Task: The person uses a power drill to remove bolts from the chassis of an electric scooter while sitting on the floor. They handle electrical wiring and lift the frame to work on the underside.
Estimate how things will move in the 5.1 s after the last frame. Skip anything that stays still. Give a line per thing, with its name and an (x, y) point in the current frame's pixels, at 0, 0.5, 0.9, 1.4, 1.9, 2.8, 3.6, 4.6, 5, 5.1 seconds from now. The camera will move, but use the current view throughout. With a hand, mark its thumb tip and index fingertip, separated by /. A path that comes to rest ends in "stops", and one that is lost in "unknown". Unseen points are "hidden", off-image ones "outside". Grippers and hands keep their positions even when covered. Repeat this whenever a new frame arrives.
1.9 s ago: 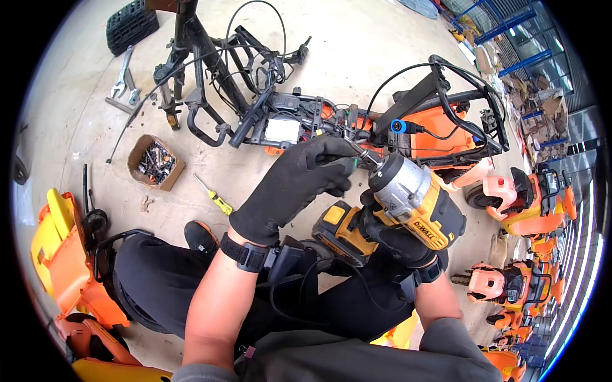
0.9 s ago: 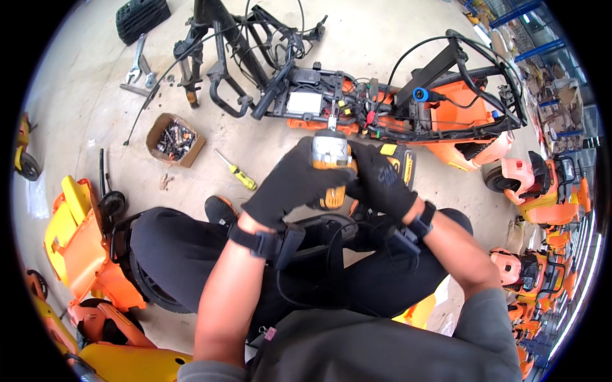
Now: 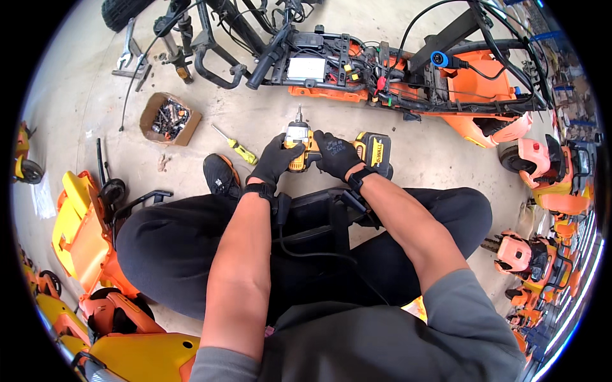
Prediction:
yellow DeWalt cordless impact driver: (300, 147) (303, 146) (301, 146) (299, 147) (301, 145) (304, 142) (303, 134) (298, 130) (301, 133) (301, 134)
left hand: (303, 145)/(300, 137) (303, 144)/(301, 136) (302, 143)/(305, 142) (294, 142)/(303, 143) (298, 138)/(306, 140) (303, 135)/(307, 134) (301, 126)/(307, 127) (300, 122)/(298, 125) (295, 124)/(302, 125) (294, 126)/(303, 127)
right hand: (322, 159)/(320, 139) (322, 156)/(321, 137) (321, 157)/(321, 139) (318, 162)/(319, 139) (321, 161)/(322, 138) (323, 155)/(322, 132) (321, 148)/(320, 126) (308, 149)/(312, 130) (318, 149)/(319, 125) (320, 149)/(320, 124)

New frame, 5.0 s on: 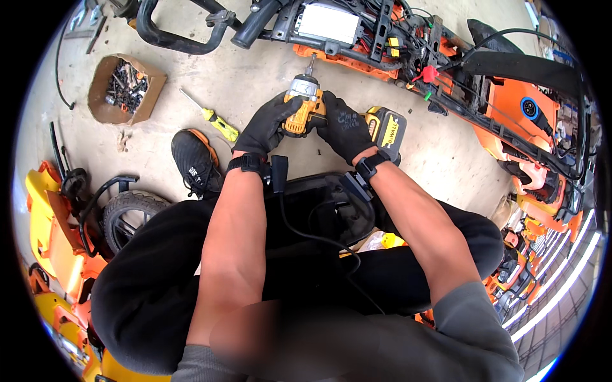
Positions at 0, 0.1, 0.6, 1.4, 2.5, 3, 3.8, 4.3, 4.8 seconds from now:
yellow DeWalt cordless impact driver: (302, 105) (303, 107) (307, 106) (306, 109) (335, 132) (376, 150) (370, 147) (371, 142) (369, 140)
left hand: (299, 97)/(305, 93) (296, 98)/(306, 95) (295, 96)/(311, 99) (296, 103)/(308, 102) (225, 101)/(215, 97) (212, 101)/(209, 96) (208, 101)/(205, 99) (297, 120)/(298, 118) (294, 119)/(290, 115)
right hand: (322, 127)/(327, 96) (325, 127)/(329, 95) (330, 127)/(334, 100) (329, 128)/(331, 105) (363, 147)/(355, 115) (403, 166)/(396, 129) (396, 157)/(391, 130) (392, 161)/(392, 127) (392, 161)/(388, 122)

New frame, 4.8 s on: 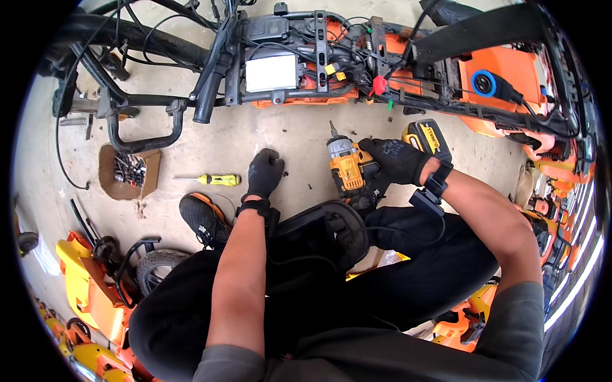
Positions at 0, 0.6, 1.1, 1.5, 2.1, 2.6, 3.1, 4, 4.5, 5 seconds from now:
yellow DeWalt cordless impact driver: (347, 165) (307, 173) (342, 314) hidden hidden hidden hidden hidden hidden hidden
left hand: (280, 161)/(275, 158) (260, 137)/(273, 137) (193, 179)/(216, 173) unknown
right hand: (374, 179)/(362, 143) (340, 175)/(324, 140) (390, 333)/(349, 247) unknown

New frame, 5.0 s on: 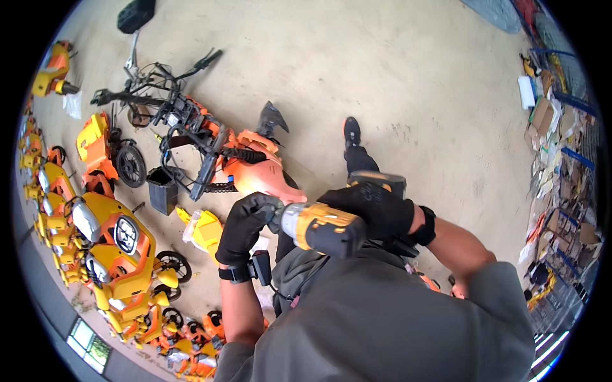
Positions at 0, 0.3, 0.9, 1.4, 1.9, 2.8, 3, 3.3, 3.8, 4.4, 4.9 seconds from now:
yellow DeWalt cordless impact driver: (323, 227) (354, 174) (296, 62) (192, 9) (165, 42) (222, 88) (224, 94) (230, 100) (230, 107) (231, 109) (229, 102)
left hand: (270, 209)/(277, 205) (299, 164)/(305, 161) (251, 98)/(264, 97) (221, 128)/(227, 126) (220, 85)/(228, 83) (233, 107)/(239, 106) (242, 105)/(244, 111) (247, 106)/(245, 114) (246, 115)/(252, 120) (252, 121)/(257, 124) (250, 121)/(250, 128)
right hand: (338, 237)/(321, 213) (374, 165)/(358, 146) (310, 61)/(293, 49) (207, 18)/(191, 20) (171, 49)/(173, 56) (225, 93)/(226, 99) (228, 99)/(229, 105) (232, 105)/(232, 111) (233, 112)/(234, 114) (236, 114)/(237, 120) (235, 106)/(236, 113)

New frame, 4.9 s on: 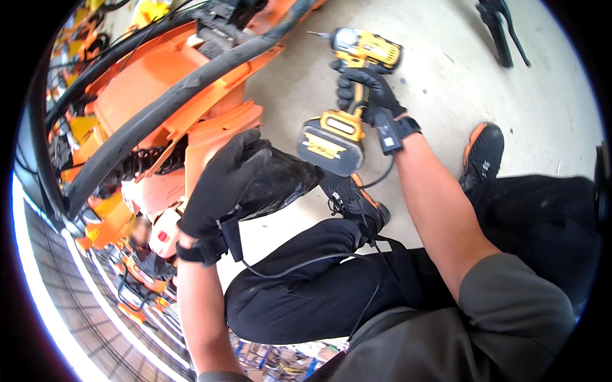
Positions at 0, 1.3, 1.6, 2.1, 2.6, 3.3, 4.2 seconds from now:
yellow DeWalt cordless impact driver: (367, 52) (378, 44) (384, 45) (386, 45) (389, 44) (385, 43) (391, 41)
orange tail-light panel with black plastic bag: (244, 167) (165, 249) (131, 245) (123, 225) (159, 207) (140, 214) (140, 214)
left hand: (264, 157)/(259, 139) (130, 286)/(126, 274) (110, 290)/(103, 273) (127, 268)/(115, 259) (182, 215)/(162, 209) (130, 241)/(116, 232) (190, 223)/(180, 218)
right hand: (349, 71)/(333, 67) (362, 64)/(349, 57) (368, 62)/(355, 53) (371, 60)/(359, 50) (372, 61)/(361, 51) (368, 62)/(355, 52) (368, 61)/(356, 53)

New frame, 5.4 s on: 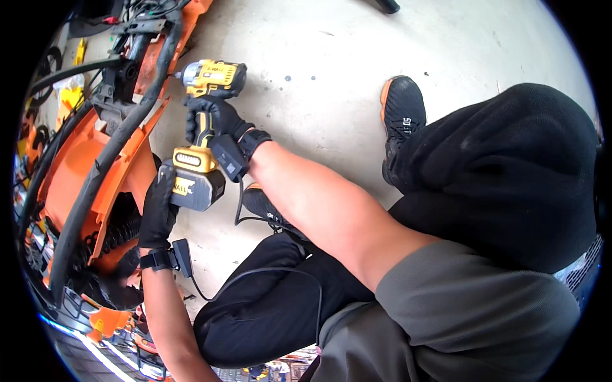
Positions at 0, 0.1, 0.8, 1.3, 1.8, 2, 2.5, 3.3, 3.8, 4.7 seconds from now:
yellow DeWalt cordless impact driver: (214, 80) (213, 81) (214, 84) (215, 85) (213, 91) (211, 92) (211, 84) (214, 94) stops
left hand: (168, 172)/(177, 162) (164, 176)/(172, 166) (167, 174)/(174, 165) (168, 173)/(176, 166) (149, 179)/(154, 166) (147, 193)/(144, 167) (171, 174)/(182, 166) (171, 161)/(182, 159) (171, 159)/(180, 158) (208, 165)/(206, 147)
right hand: (193, 101)/(188, 102) (190, 104)/(185, 104) (192, 105)/(188, 105) (192, 106)/(188, 105) (187, 107)/(183, 107) (185, 105)/(181, 107) (191, 112)/(186, 108) (190, 119)/(184, 113) stops

